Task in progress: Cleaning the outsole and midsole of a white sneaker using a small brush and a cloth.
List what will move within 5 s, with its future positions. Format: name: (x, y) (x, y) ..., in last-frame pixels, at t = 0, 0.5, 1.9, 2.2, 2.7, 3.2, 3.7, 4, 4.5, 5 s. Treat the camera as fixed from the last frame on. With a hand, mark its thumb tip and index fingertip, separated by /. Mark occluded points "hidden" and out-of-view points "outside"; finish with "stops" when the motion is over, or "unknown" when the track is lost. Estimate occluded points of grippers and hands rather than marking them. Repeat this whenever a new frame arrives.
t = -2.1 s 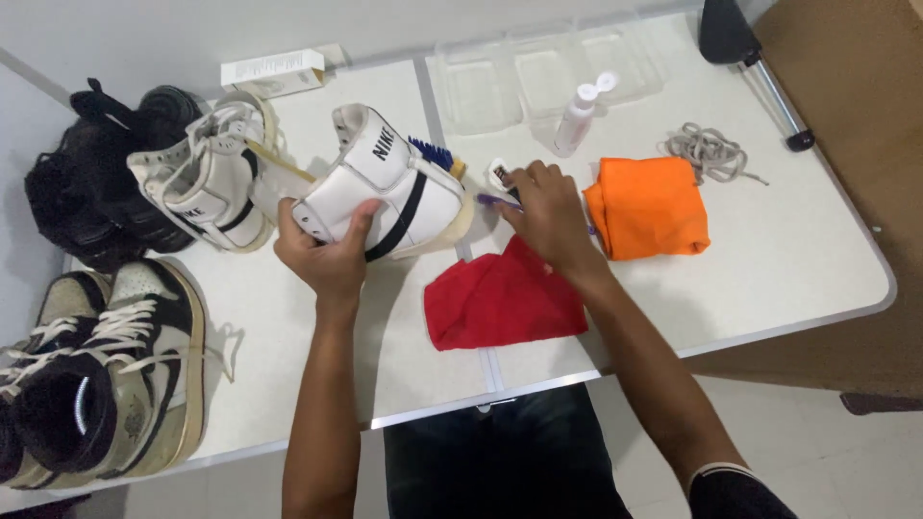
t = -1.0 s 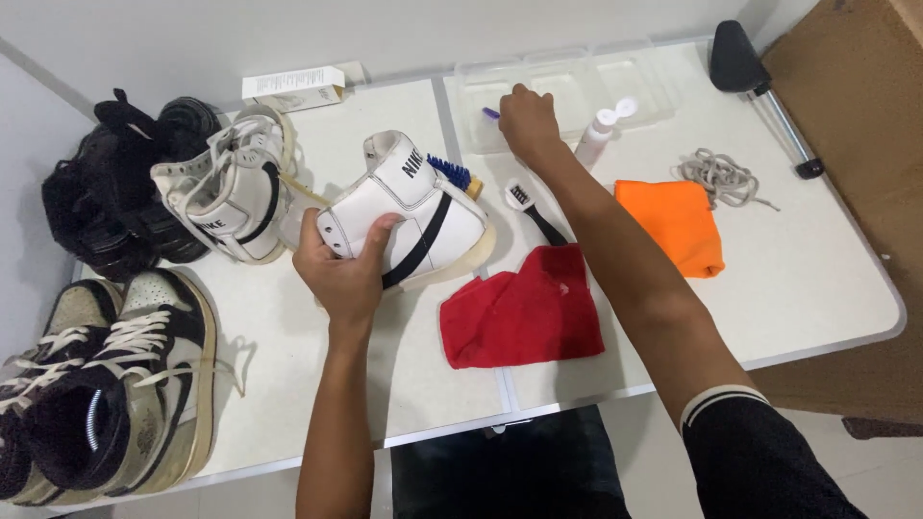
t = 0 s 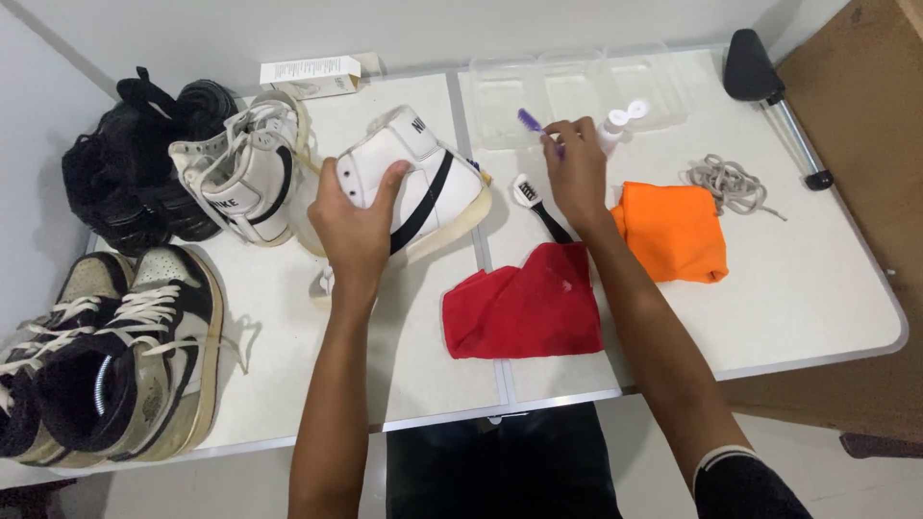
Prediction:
white Nike high-top sneaker, unlaced: (411, 192) (419, 221) (402, 212) (405, 209) (402, 208) (406, 210) (414, 210) stops
purple toothbrush: (548, 136) (545, 147) (534, 208) (536, 205) (527, 188) (686, 429) (655, 422) (565, 248) (540, 212) (533, 223)
left hand: (402, 161)/(363, 183) (428, 178)/(396, 190) (404, 174)/(375, 191) (405, 172)/(380, 185) (397, 165)/(370, 182) (399, 173)/(382, 175) (403, 176)/(381, 183) (410, 167)/(375, 190) (412, 174)/(384, 192) (421, 178)/(394, 197)
right hand: (546, 139)/(548, 134) (539, 146)/(534, 134) (477, 238)/(494, 224) (484, 232)/(501, 219) (499, 223)/(515, 186) (779, 353)/(641, 440) (653, 452)/(731, 349) (564, 270)/(540, 242) (486, 232)/(514, 221) (475, 248)/(501, 237)

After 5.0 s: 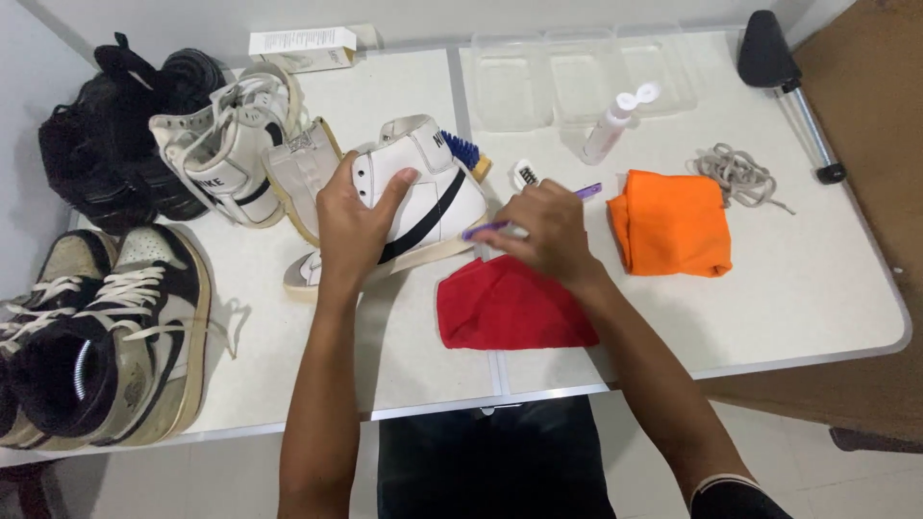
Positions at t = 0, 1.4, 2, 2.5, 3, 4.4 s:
right hand: (472, 237)/(498, 226) (488, 222)/(515, 214) (484, 224)/(512, 212) (474, 253)/(497, 236) (481, 225)/(509, 215) (486, 244)/(519, 228)

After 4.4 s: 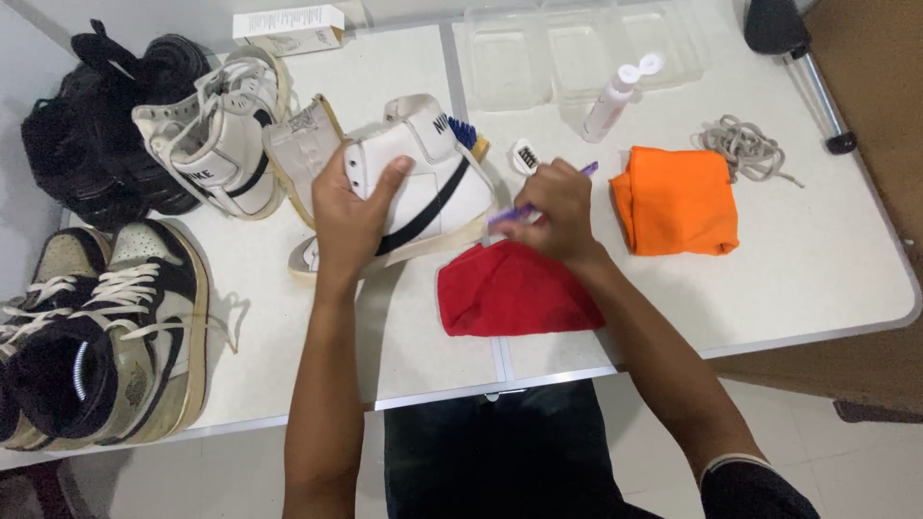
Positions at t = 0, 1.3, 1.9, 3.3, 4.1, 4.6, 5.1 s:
white Nike high-top sneaker, unlaced: (411, 187) (410, 191) (410, 182) (401, 165) (421, 207) (405, 201) (403, 208)
purple toothbrush: (539, 199) (544, 198) (531, 206) (520, 238) (506, 247) (512, 233) (492, 256)
left hand: (415, 150)/(387, 174) (416, 147)/(391, 174) (409, 148)/(385, 171) (388, 183)/(350, 155) (343, 195)/(362, 194) (319, 189)/(354, 194) (313, 187)/(352, 197)
right hand: (486, 230)/(519, 212) (478, 224)/(522, 214) (499, 216)/(522, 213) (546, 242)/(513, 243) (470, 310)/(505, 260) (481, 275)/(514, 243) (474, 299)/(501, 259)

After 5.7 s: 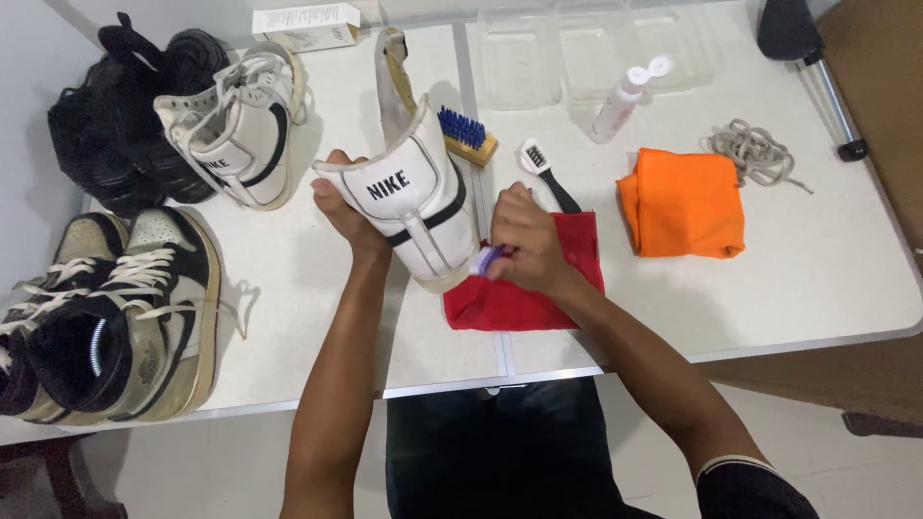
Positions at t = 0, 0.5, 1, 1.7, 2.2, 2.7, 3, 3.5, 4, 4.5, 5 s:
white Nike high-top sneaker, unlaced: (402, 199) (409, 203) (397, 194) (426, 186) (419, 177) (428, 177) (430, 174) (434, 179) (431, 172) stops
purple toothbrush: (499, 252) (496, 238) (500, 244) (524, 228) (534, 221) (540, 211) (541, 211) (533, 218) (544, 209) (540, 207) (532, 217)
left hand: (312, 182)/(354, 188) (316, 183)/(359, 193) (306, 179)/(354, 191) (351, 170)/(372, 193) (339, 162)/(369, 184) (363, 164)/(379, 184) (364, 162)/(377, 185) (377, 164)/(386, 190) (368, 156)/(380, 183) (365, 155)/(376, 188) (374, 153)/(384, 185)
right hand: (485, 283)/(505, 253) (487, 260)/(498, 242) (488, 268)/(507, 245) (471, 287)/(514, 250) (486, 278)/(524, 242) (486, 262)/(530, 236) (485, 258)/(528, 231) (477, 269)/(521, 238) (493, 257)/(534, 231) (491, 251)/(528, 225) (479, 271)/(519, 239)

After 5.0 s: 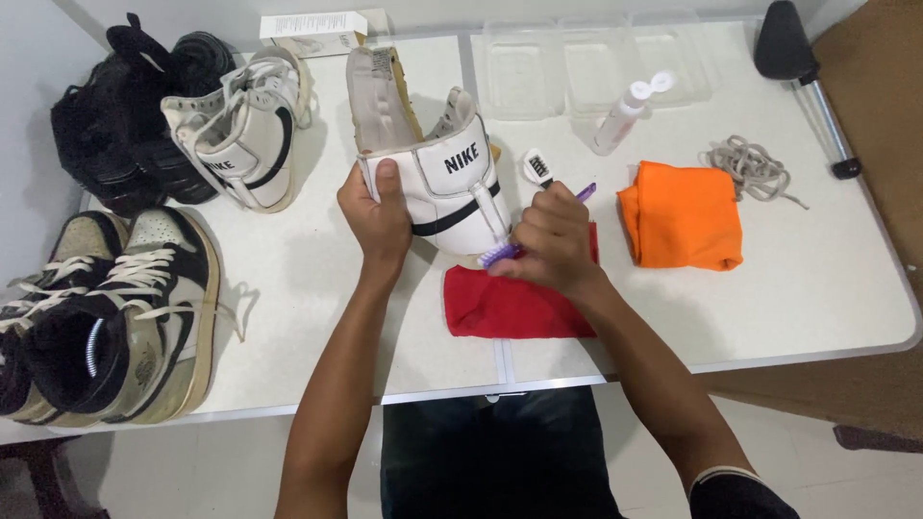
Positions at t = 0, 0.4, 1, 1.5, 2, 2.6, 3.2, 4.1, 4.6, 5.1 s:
white Nike high-top sneaker, unlaced: (440, 173) (435, 165) (425, 176) (388, 155) (415, 188) (411, 187) (417, 194) (417, 190) (425, 198) (428, 192)
purple toothbrush: (538, 225) (556, 214) (552, 201) (577, 150) (565, 191) (585, 196) stops
red cloth: (516, 301) (516, 301) (516, 301) (516, 301) (516, 301) (516, 301) (528, 317) (506, 232) (510, 233) (507, 244)
left hand: (383, 158)/(391, 190) (377, 151)/(386, 187) (394, 121)/(381, 171) (336, 82)/(338, 126) (399, 123)/(401, 141) (389, 121)/(400, 136) (392, 132)/(396, 141) (394, 137)/(409, 152) (392, 143)/(412, 161) (399, 142)/(412, 155)
right hand: (484, 278)/(524, 247) (488, 257)/(535, 234) (540, 206)/(559, 214) (577, 163)/(573, 147) (560, 199)/(555, 190) (563, 246)/(552, 229) (599, 270)/(590, 289) (490, 246)/(479, 221) (521, 220)/(508, 198) (531, 213)/(509, 204)

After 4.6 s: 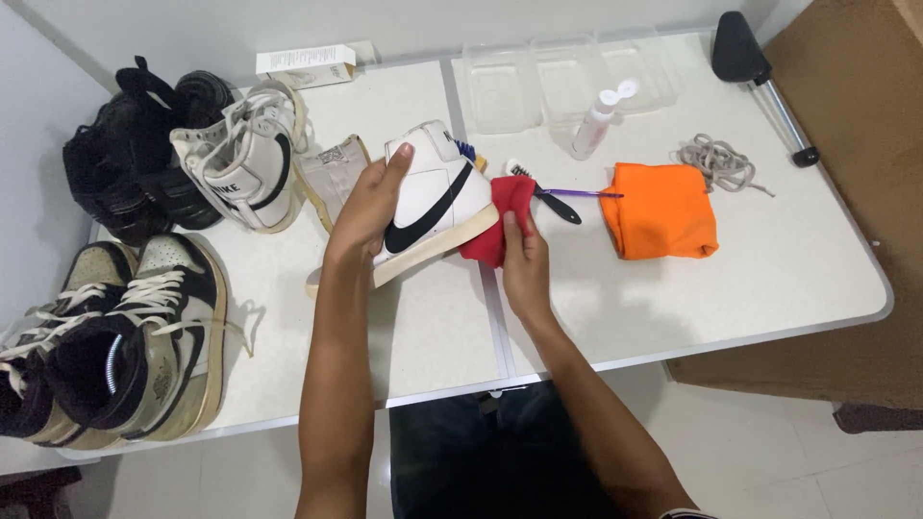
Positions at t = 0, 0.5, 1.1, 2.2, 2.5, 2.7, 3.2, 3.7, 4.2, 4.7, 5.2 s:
white Nike high-top sneaker, unlaced: (421, 202) (423, 199) (423, 199) (431, 205) (439, 203) (438, 200) (437, 199) (433, 189) (362, 183) (383, 204) (377, 205)
red cloth: (500, 219) (499, 234) (501, 219) (505, 223) (522, 200) (526, 208) (527, 240) (524, 209) (524, 313) (541, 308) (556, 295)
left hand: (389, 153)/(407, 170) (394, 154)/(406, 166) (391, 148)/(409, 166) (406, 160)/(423, 176) (420, 147)/(438, 161) (409, 142)/(428, 149) (388, 152)/(408, 153) (368, 145)/(391, 158) (338, 139)/(389, 114) (355, 153)/(399, 126) (284, 212)/(320, 183)
right hand: (510, 216)/(497, 197) (519, 209)/(498, 204) (486, 231)/(487, 205) (491, 226)/(519, 202) (530, 205)/(529, 192) (537, 203)/(534, 185) (507, 272)/(513, 237) (533, 207)/(527, 177) (567, 240)/(549, 242) (570, 256)/(587, 242) (573, 190)/(568, 174)

